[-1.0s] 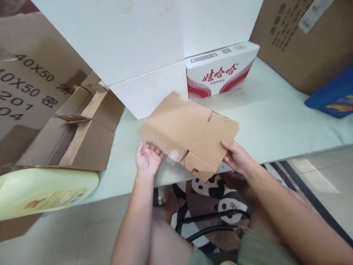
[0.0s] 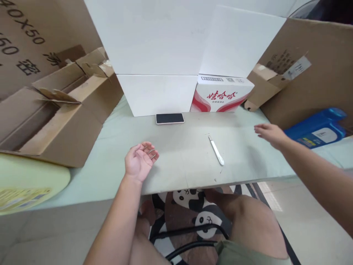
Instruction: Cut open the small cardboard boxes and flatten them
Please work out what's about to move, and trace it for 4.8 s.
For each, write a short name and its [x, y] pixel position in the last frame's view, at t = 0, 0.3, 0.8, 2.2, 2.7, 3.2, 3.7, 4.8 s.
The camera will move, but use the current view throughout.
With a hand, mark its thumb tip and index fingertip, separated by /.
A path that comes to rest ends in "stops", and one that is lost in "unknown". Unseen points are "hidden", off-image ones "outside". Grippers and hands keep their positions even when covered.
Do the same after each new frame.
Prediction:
small brown cardboard box: [49, 127] [49, 127] [49, 127] [178, 159] [175, 171] [177, 167] [180, 159] [153, 136]
white utility knife: [217, 151] [217, 151] [217, 151] [217, 151] [217, 151] [217, 151] [217, 151] [203, 149]
left hand: [141, 145]/[147, 144] [128, 148]/[134, 148] [108, 158]/[112, 161] [165, 147]/[168, 135] [151, 138]/[159, 133] [138, 141]/[151, 156] [162, 143]/[156, 131] [133, 144]/[148, 144]

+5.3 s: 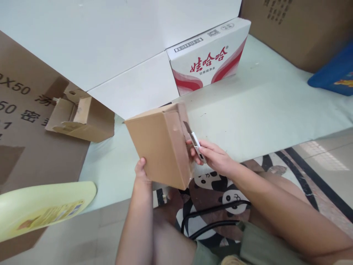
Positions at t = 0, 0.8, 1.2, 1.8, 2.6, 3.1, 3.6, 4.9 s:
small brown cardboard box: [160, 146] [144, 136] [134, 131] [141, 133] [149, 135] [151, 130] [176, 136] [170, 138]
white utility knife: [195, 143] [189, 149] [190, 157] [190, 151] [192, 154] [207, 135] [211, 138] [211, 138]
left hand: [136, 156]/[149, 149] [131, 155]/[136, 144] [123, 151]/[132, 140] unknown
right hand: [196, 147]/[187, 147] [197, 153]/[185, 150] [200, 157]/[190, 156] [198, 155]/[186, 150] [199, 157]/[186, 155] [209, 141]/[203, 134] [201, 150]/[190, 134] [194, 166]/[190, 137]

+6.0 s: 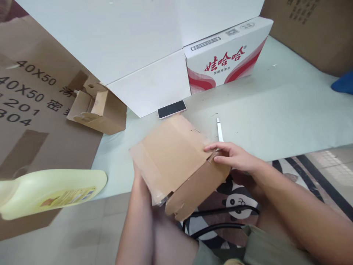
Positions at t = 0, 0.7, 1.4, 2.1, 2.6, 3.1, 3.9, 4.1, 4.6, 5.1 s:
small brown cardboard box: [178, 163] [175, 140] [350, 12] hidden hidden hidden [273, 38] stops
small brown cardboard box: [98, 110] [98, 110] [98, 110] [98, 110] [108, 131] [169, 159] [176, 156] [171, 153] [187, 149] [172, 137]
right hand: [212, 159]/[202, 151] [210, 141]/[208, 137] [296, 64]/[286, 70] [121, 141]/[117, 138] [109, 138]/[112, 144] [203, 165]/[198, 170] [205, 157]/[197, 149] [205, 146]/[201, 139] [208, 162]/[201, 136] [216, 140]/[215, 133]

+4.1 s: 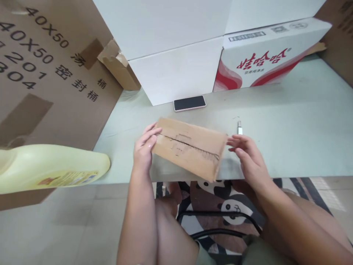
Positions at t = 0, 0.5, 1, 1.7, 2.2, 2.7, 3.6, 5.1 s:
small brown cardboard box: [189, 149] [212, 148] [189, 131] [178, 127] [182, 128] [184, 129] [184, 121] [215, 124]
white utility knife: [240, 130] [241, 133] [242, 135] [227, 150] [232, 153] [231, 158] [245, 131] hidden
left hand: [156, 135]/[160, 130] [168, 146]/[182, 149] [167, 134]/[182, 132] [161, 135]/[169, 131] [167, 134]/[173, 129] [172, 135]/[174, 129] [186, 127]/[192, 123] [181, 136]/[184, 131]
right hand: [234, 149]/[229, 140] [245, 167]/[239, 137] [238, 143]/[237, 136] [237, 154]/[228, 159] [242, 157]/[229, 158] [242, 162]/[229, 164] [248, 148]/[239, 139] [231, 161]/[233, 137]

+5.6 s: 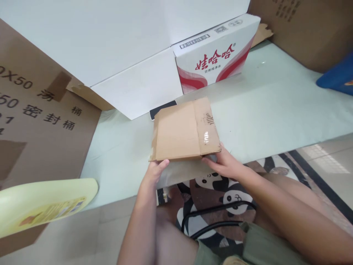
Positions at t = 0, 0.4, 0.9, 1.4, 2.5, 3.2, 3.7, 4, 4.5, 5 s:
small brown cardboard box: [185, 132] [178, 130] [182, 146] [173, 156] [249, 102] [255, 37] stops
left hand: [166, 159]/[164, 148] [162, 153]/[154, 148] unknown
right hand: [203, 158]/[198, 147] [207, 149]/[204, 145] [216, 139]/[208, 131] [219, 145]/[208, 149] [279, 122]/[285, 121] [254, 68]/[260, 60] [120, 179]/[116, 173] [108, 176]/[109, 177] [131, 162]/[139, 161] [158, 158]/[160, 159]

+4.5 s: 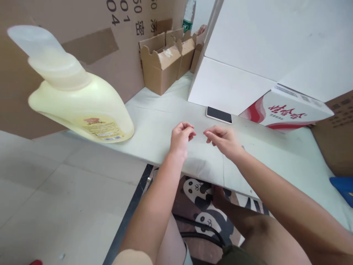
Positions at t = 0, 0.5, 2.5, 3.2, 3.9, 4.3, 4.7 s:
small brown cardboard box: [160, 65] [160, 65] [240, 147] [286, 144] [260, 146] [265, 135] [249, 128]
left hand: [195, 130]/[191, 128] [194, 129]/[191, 127] [198, 113]/[199, 113] [224, 125]/[220, 115] [203, 119]/[207, 118] [227, 134]/[217, 136] [216, 127]/[212, 125]
right hand: [202, 135]/[201, 138] [202, 146]/[198, 148] [262, 181]/[257, 182] [263, 172]/[276, 162] [254, 165]/[243, 156] [266, 172]/[271, 148] [256, 161]/[253, 155]

